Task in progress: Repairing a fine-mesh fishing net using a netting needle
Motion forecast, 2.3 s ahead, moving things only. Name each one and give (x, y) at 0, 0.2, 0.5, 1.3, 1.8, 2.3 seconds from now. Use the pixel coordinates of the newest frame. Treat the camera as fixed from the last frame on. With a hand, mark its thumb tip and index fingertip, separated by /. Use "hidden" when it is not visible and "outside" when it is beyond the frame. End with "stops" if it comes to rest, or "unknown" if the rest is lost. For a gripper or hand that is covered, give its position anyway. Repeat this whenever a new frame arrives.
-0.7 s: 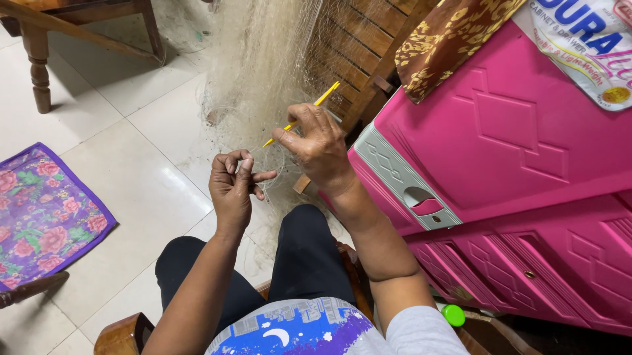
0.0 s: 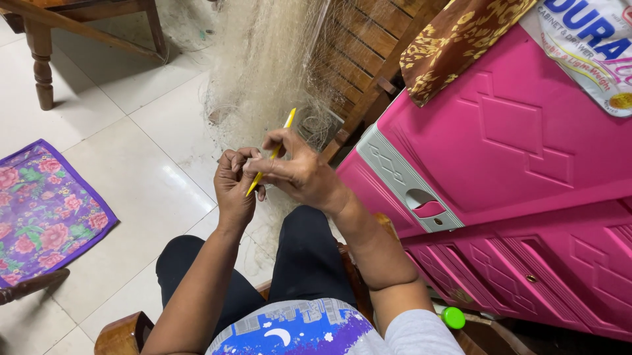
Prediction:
yellow netting needle: (272, 153) (257, 181) (278, 214) (292, 198) (300, 220) (311, 225)
left hand: (254, 159)/(237, 169) (256, 162)/(239, 171) (256, 159)/(242, 176) (255, 163)/(246, 176) (254, 167)/(244, 175) (231, 181)/(237, 180)
right hand: (255, 175)/(245, 167) (241, 199)/(237, 202) (243, 247)/(246, 250) (281, 192)/(270, 182) (282, 206)/(274, 204) (282, 215)/(275, 214)

